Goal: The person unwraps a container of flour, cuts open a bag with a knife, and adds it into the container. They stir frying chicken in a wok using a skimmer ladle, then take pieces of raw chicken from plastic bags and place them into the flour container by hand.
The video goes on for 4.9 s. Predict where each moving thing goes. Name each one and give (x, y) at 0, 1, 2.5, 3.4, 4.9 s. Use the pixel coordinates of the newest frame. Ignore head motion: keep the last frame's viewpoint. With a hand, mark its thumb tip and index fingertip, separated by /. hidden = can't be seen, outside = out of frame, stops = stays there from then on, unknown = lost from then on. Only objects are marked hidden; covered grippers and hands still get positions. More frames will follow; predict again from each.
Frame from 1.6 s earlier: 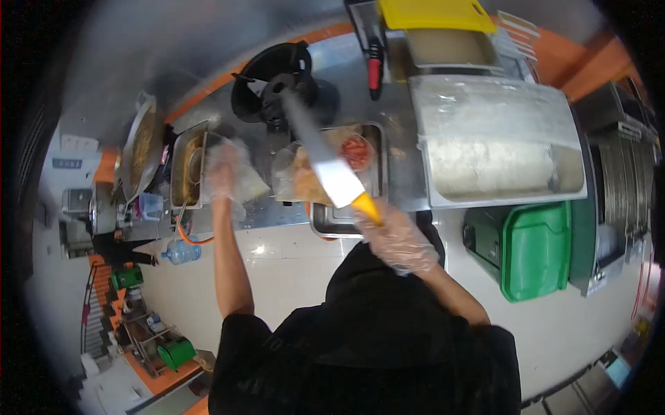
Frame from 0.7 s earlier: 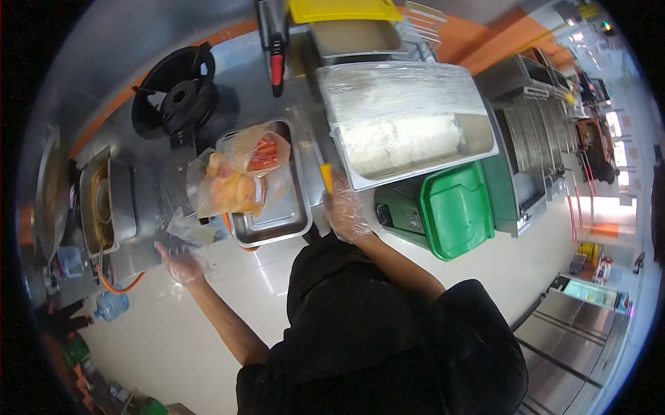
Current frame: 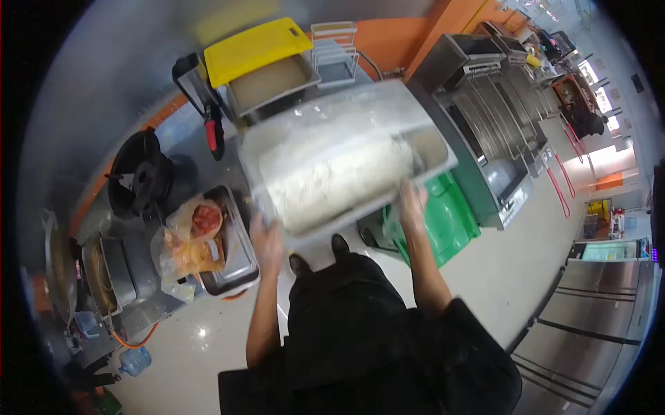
large steel flour pan with cling film: (343, 158) (340, 147) (339, 143) (342, 154) (335, 148)
left hand: (275, 218)/(272, 210) (285, 212)/(274, 212) (302, 177)/(298, 173) (276, 162)/(267, 169) (280, 173)/(300, 168)
right hand: (405, 177)/(399, 184) (387, 173)/(396, 193) (344, 146)/(325, 142) (347, 142)/(334, 138) (331, 180)/(321, 195)

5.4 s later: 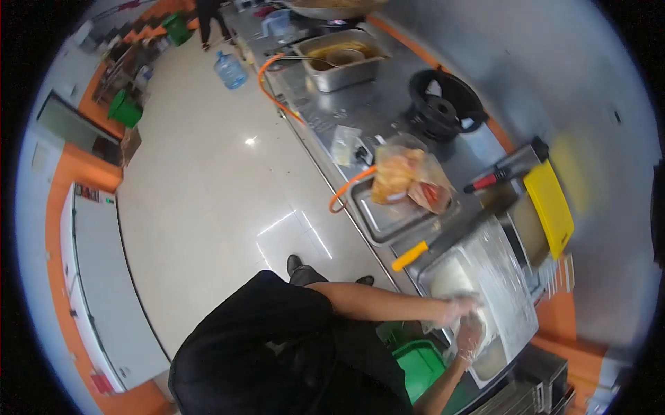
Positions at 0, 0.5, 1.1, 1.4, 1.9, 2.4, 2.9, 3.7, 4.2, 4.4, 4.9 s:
clear plastic bag of flour: hidden hidden hidden hidden hidden (283, 64) (256, 55) (193, 50) (171, 64) (154, 64) (149, 147)
left hand: (481, 305)/(476, 300) (273, 179)/(290, 181) (178, 252)/(180, 251) (182, 223)/(181, 231) (157, 147)/(159, 152) (177, 128)/(178, 135) (173, 124)/(174, 130) (184, 56)/(186, 53) (170, 63)/(174, 64) (153, 55)/(159, 60) (104, 159)/(108, 166)
right hand: (468, 318)/(471, 316) (308, 236)/(319, 226) (273, 178)/(274, 184) (208, 91)/(211, 92) (250, 74)/(254, 74) (281, 65)/(284, 66) (260, 52)/(260, 53) (194, 51)/(193, 55) (179, 65)/(181, 71) (161, 88)/(173, 94) (168, 157)/(179, 137)

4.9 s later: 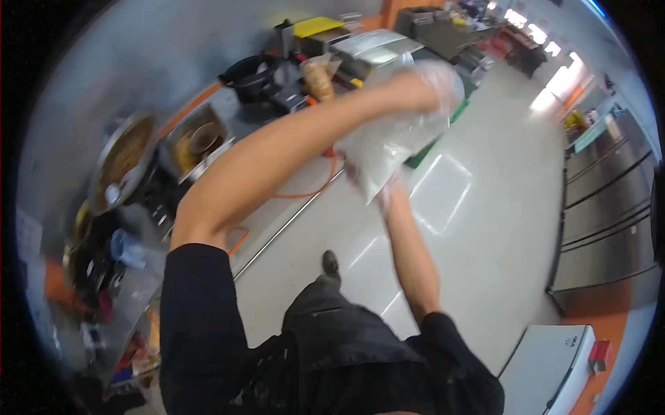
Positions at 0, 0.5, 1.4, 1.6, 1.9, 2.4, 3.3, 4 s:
yellow-handled chef's knife: hidden (355, 49) (372, 55) (394, 38) (405, 28) (398, 27) (388, 26) (385, 20)
clear plastic bag of flour: (390, 140) (410, 108) (368, 44) (367, 39) (369, 42) (360, 53) stops
left hand: (448, 113)/(446, 107) (417, 95)/(416, 93) (362, 40)/(360, 43) (359, 32)/(358, 36) (363, 37)/(361, 40) (362, 54)/(357, 58) (349, 44)/(345, 47) (349, 42)/(345, 46)
right hand: (384, 135)/(358, 135) (419, 133)/(405, 132) (384, 79)/(385, 85) (407, 68)/(400, 72) (410, 54)/(407, 59) (405, 53)/(403, 60) (391, 43)/(398, 52) (386, 38)/(386, 44)

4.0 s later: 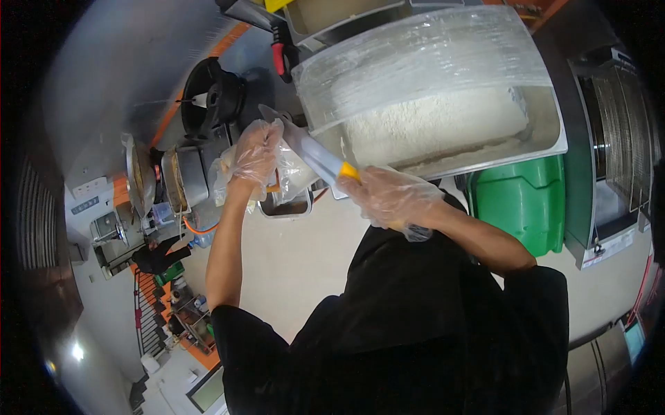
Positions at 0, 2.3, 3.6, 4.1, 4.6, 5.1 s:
yellow-handled chef's knife: (320, 158) hidden outside stops
clear plastic bag of flour: (291, 168) hidden (277, 189) (421, 167) (390, 165) (380, 175)

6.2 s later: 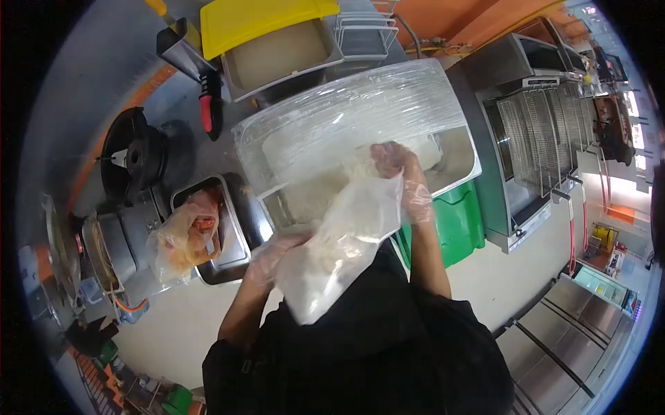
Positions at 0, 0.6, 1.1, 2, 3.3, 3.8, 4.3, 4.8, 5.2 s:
clear plastic bag of flour: (338, 249) (380, 213) (404, 207) (334, 269) (152, 384) (171, 377) (127, 298) (127, 283) (120, 296)
left hand: (309, 227)/(321, 226) (353, 196)/(362, 205) (372, 189)/(375, 198) (326, 220)/(334, 198) (155, 372)/(149, 363) (187, 371)/(186, 361) (202, 375)/(207, 372) (187, 374)/(193, 372) (190, 374)/(195, 372)
right hand: (385, 151)/(377, 149) (426, 144)/(419, 145) (438, 141)/(433, 143) (377, 203)/(383, 187) (149, 388)/(142, 386) (166, 372)/(165, 369) (124, 291)/(125, 288) (135, 285)/(134, 279) (148, 319)/(143, 310)

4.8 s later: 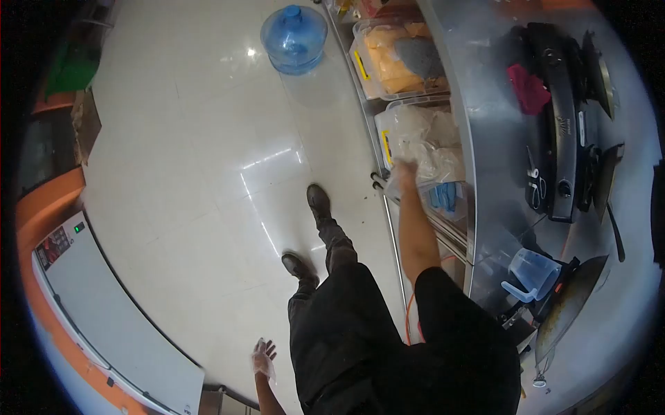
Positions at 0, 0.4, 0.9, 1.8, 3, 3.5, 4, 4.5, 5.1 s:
clear plastic bag of flour: (416, 156) (425, 169) hidden hidden hidden hidden hidden hidden hidden
wire mesh skimmer ladle: (505, 352) (505, 352) (505, 352) (505, 352) (505, 352) (505, 356) (507, 354) (509, 356) (574, 334)
left hand: (262, 343)/(263, 339) (247, 329)/(245, 323) (278, 320)/(278, 310) (400, 413)/(406, 409) (339, 389)/(334, 381) (369, 338)/(365, 327) (360, 361)/(358, 355) (399, 316)/(392, 310) (377, 304)/(372, 303)
right hand: (394, 159)/(402, 157) (362, 245)/(379, 230) (361, 364)/(365, 358) outside (481, 405)/(477, 397) (485, 392)/(484, 388) (476, 398)/(486, 394) (484, 400)/(495, 396) (550, 385)/(549, 382)

